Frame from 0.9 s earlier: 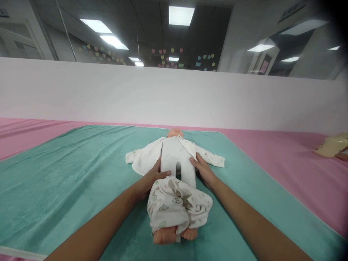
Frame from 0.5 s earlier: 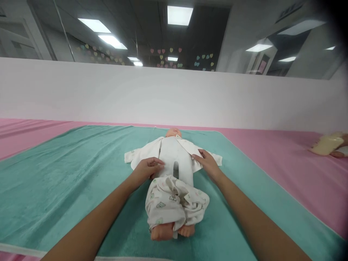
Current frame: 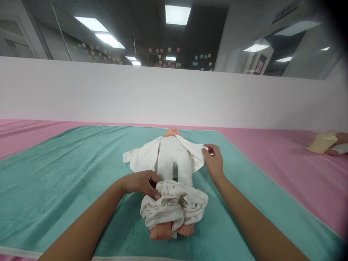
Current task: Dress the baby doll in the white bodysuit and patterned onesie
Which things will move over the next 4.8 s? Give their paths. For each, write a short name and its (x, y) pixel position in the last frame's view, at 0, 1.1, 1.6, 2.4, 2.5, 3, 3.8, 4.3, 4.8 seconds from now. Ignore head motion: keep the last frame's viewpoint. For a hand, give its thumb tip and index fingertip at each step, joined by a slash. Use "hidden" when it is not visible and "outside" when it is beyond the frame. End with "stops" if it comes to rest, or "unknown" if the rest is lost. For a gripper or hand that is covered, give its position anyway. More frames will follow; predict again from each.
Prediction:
baby doll: (173, 161) (173, 161) (173, 161) (173, 159) (172, 159) (173, 159) (172, 154) stops
white patterned baby pants: (174, 204) (173, 198) (174, 195) (172, 193) (172, 193) (171, 191) (168, 180) (168, 181) (171, 172)
left hand: (160, 199)/(159, 199) (164, 183)/(166, 180) (159, 167)/(159, 164) (161, 168)/(165, 160) (163, 168)/(166, 156) (169, 164)/(165, 149) (165, 150)/(163, 144) (165, 150)/(165, 141) (165, 140)/(164, 140)
right hand: (204, 149)/(204, 146) (175, 177)/(179, 175) (180, 179)/(190, 181) (184, 168)/(180, 153) (180, 169)/(177, 153) (175, 166)/(178, 149) (180, 147)/(181, 143) (180, 147)/(178, 142) (178, 139)/(182, 143)

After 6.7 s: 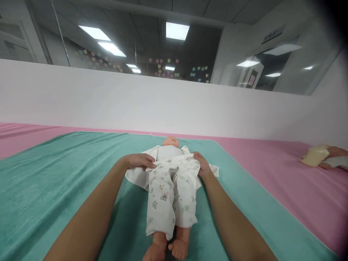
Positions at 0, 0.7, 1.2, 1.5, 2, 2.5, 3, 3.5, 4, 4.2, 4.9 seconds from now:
white patterned baby pants: (172, 191) (167, 190) (166, 185) (166, 187) (166, 191) (167, 192) (171, 190) (174, 189) (171, 193) (171, 196) (181, 197)
left hand: (156, 167)/(147, 167) (167, 155)/(162, 158) (160, 150)/(157, 153) (161, 152)/(157, 153) (157, 165)/(157, 164) (152, 181)/(159, 177) (160, 174)/(165, 169) (164, 169)/(166, 168) (163, 168)/(165, 164) (163, 170)/(164, 168) (159, 186)/(169, 173)
right hand: (192, 154)/(191, 157) (170, 155)/(173, 156) (170, 147)/(173, 149) (171, 149)/(176, 150) (182, 162)/(183, 164) (183, 168)/(182, 168) (184, 172)/(179, 168) (187, 168)/(181, 167) (184, 170)/(179, 168) (184, 169)/(180, 168) (186, 169)/(184, 168)

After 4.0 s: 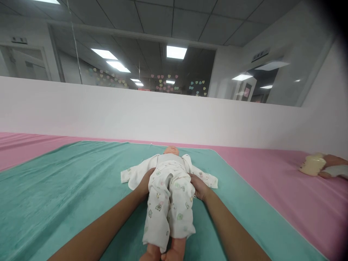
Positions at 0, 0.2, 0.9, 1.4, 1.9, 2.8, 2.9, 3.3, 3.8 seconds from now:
white patterned baby pants: (170, 201) (170, 204) (179, 205) (184, 203) (184, 204) (176, 209) (175, 208) (171, 209) (170, 210)
left hand: (163, 175)/(165, 172) (162, 177)/(164, 176) (158, 192)/(168, 180) (164, 193)/(171, 186) (162, 190)/(163, 190) (159, 170)/(155, 173) (158, 169)/(154, 171) (156, 168)/(156, 170) (161, 166)/(164, 164)
right hand: (183, 178)/(178, 176) (183, 177)/(179, 176) (184, 177)/(182, 176) (189, 174)/(188, 178) (187, 175)/(186, 175) (186, 173)/(182, 175) (186, 173)/(183, 177) (187, 171)/(187, 177) (174, 172)/(174, 169)

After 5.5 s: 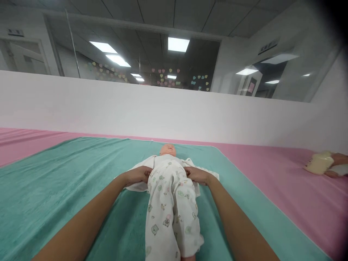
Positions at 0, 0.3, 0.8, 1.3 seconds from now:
left hand: (151, 185)/(160, 182) (152, 186)/(161, 179) (150, 176)/(157, 171) (154, 173)/(158, 167)

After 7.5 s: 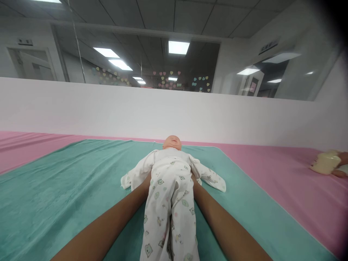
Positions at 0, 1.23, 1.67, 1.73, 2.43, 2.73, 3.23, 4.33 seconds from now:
white long-sleeved baby top: (144, 167) (144, 167) (144, 167) (144, 167) (144, 167) (144, 167) (144, 167) (144, 179)
right hand: (183, 167)/(179, 168) (179, 169)/(177, 169) (186, 178)/(182, 177) (188, 175)/(186, 175) (177, 165)/(179, 164) (176, 161)/(177, 163) (176, 157)/(178, 160) (181, 158)/(180, 160)

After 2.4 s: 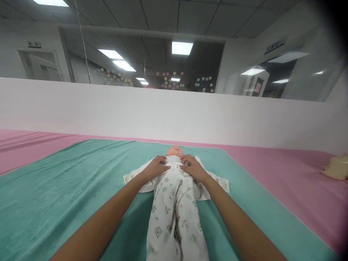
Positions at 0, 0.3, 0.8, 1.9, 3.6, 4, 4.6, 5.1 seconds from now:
white patterned baby pants: (175, 207) (176, 206) (177, 202) (176, 204) (175, 200) (175, 205) (174, 201) (176, 204)
white long-sleeved baby top: (143, 172) (143, 172) (143, 172) (148, 181) (145, 180) stops
left hand: (169, 167)/(167, 165) (167, 166)/(166, 167) (165, 158)/(163, 161) (160, 159)/(158, 164) outside outside outside outside
right hand: (181, 167)/(183, 166) (180, 163)/(181, 165) (180, 158)/(182, 161) (185, 160)/(185, 162) outside outside outside outside

